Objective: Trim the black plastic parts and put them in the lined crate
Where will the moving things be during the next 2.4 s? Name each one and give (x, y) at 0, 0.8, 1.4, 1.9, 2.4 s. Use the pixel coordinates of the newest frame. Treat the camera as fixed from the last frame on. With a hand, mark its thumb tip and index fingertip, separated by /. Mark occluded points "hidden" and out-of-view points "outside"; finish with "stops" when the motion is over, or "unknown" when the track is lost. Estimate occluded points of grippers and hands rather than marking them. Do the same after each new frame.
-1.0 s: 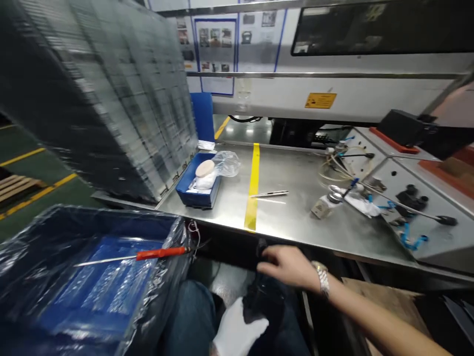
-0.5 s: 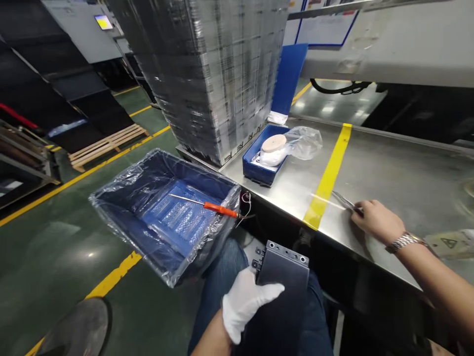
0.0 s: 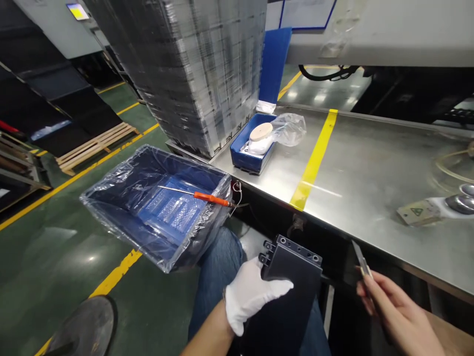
black plastic housing: (285, 295) (256, 278) (243, 273) (247, 279) (242, 274)
slim metal utility knife: (365, 270) (314, 297) (319, 346) outside (325, 290)
left hand: (291, 286)/(284, 268) (249, 251)/(261, 266) (230, 245)/(241, 244) (232, 249)/(239, 247) (223, 238)/(235, 232)
right hand: (361, 275)/(354, 276) (309, 297)/(301, 285) (313, 335)/(305, 349) (299, 353)/outside (297, 283)/(301, 298)

